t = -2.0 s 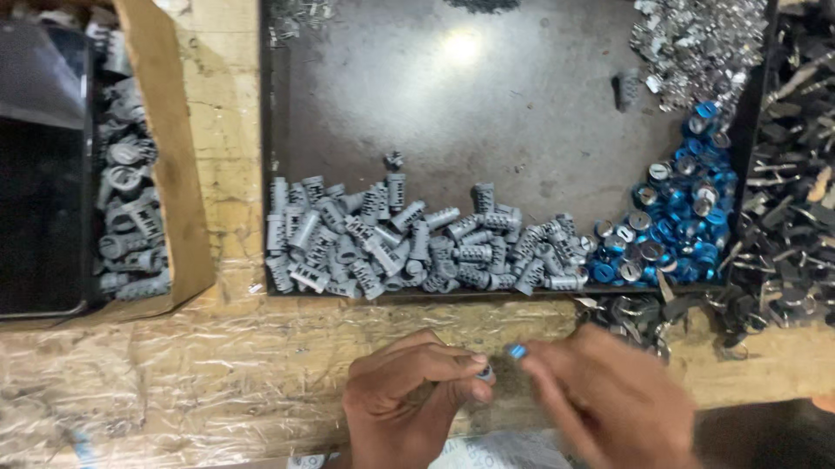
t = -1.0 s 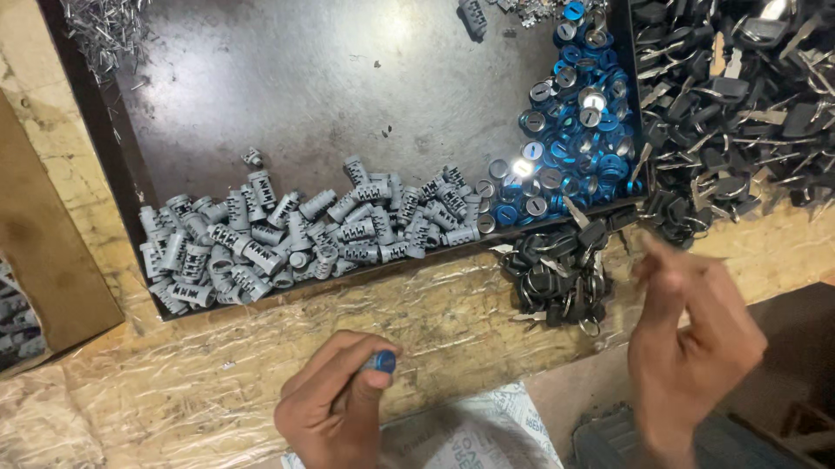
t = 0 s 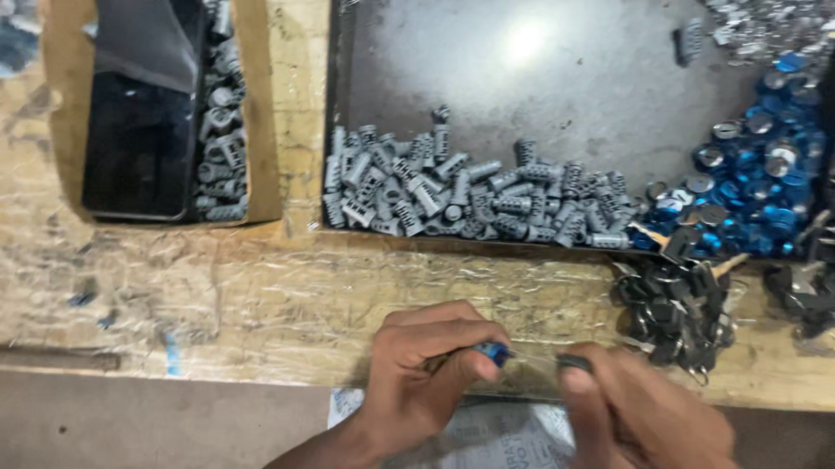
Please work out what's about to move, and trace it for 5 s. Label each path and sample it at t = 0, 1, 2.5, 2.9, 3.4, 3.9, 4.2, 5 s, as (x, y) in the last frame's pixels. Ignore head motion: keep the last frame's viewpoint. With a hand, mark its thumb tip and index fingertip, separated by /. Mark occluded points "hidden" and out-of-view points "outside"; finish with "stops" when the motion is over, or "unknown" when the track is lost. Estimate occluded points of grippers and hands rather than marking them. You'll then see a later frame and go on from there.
grey lock cylinder: (481, 350) hidden (493, 295) stops
blue lock cap: (497, 352) hidden (518, 310) stops
black-headed keys on a ring: (571, 363) (596, 371) (546, 318) stops
left hand: (499, 359)/(501, 342) (552, 361)/(589, 346) (495, 309)/(506, 309) (500, 317)/(493, 319) (492, 314)/(486, 321) (542, 307)/(547, 309) (552, 327)/(553, 324) (521, 312)/(513, 311)
right hand: (572, 361)/(573, 350) (663, 284)/(714, 246) (603, 208)/(580, 190) (619, 6)/outside (627, 12)/(626, 2) (604, 313)/(590, 308) (608, 330)/(592, 322) (554, 275)/(549, 266)

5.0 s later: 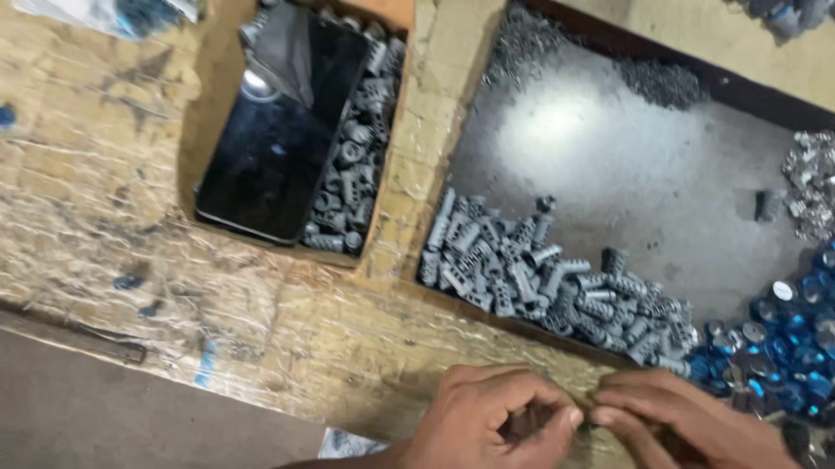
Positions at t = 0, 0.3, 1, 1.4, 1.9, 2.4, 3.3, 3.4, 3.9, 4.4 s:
small silver metal plate: hidden hidden hidden hidden hidden hidden (582, 422) (585, 423) (590, 448) (592, 445)
left hand: (569, 410)/(558, 405) (538, 376)/(537, 382) (547, 386)/(540, 390) (534, 369)/(532, 374) (531, 362)/(530, 372) (531, 367)/(528, 378) (568, 414)/(582, 414) (568, 416)/(582, 417) (572, 442)/(586, 440) (558, 416)/(562, 416)
right hand: (602, 380)/(597, 368) (600, 159)/(592, 145) (606, 136)/(586, 123) (610, 109)/(610, 102) (647, 129)/(656, 138) (626, 179)/(623, 165) (582, 450)/(596, 461) (581, 449)/(598, 455) (577, 451)/(592, 466) (584, 445)/(588, 419)

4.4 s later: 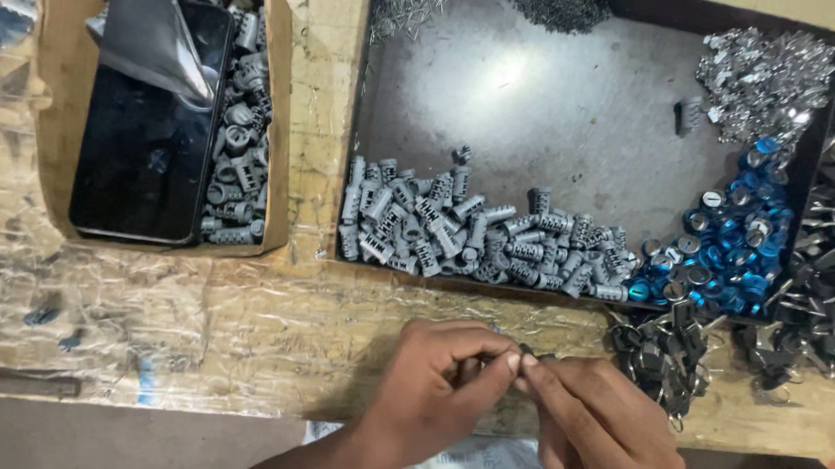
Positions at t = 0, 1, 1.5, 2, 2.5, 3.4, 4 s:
grey lock cylinder: (690, 113) (563, 373) (556, 391) (542, 391) (501, 407) (470, 360) (494, 352)
blue lock cap: hidden hidden hidden hidden hidden (648, 188) (538, 335)
left hand: (513, 362)/(518, 362) (526, 361)/(532, 384) (526, 384)/(525, 399) (518, 382)/(505, 402) (485, 404)/(477, 383) (462, 358)/(464, 355) (490, 350)/(483, 341)
right hand: (547, 386)/(541, 359) (576, 385)/(566, 344) (582, 384)/(564, 366) (566, 384)/(549, 362) (523, 397)/(511, 378) (669, 224)/(666, 192) (559, 336)/(568, 319)

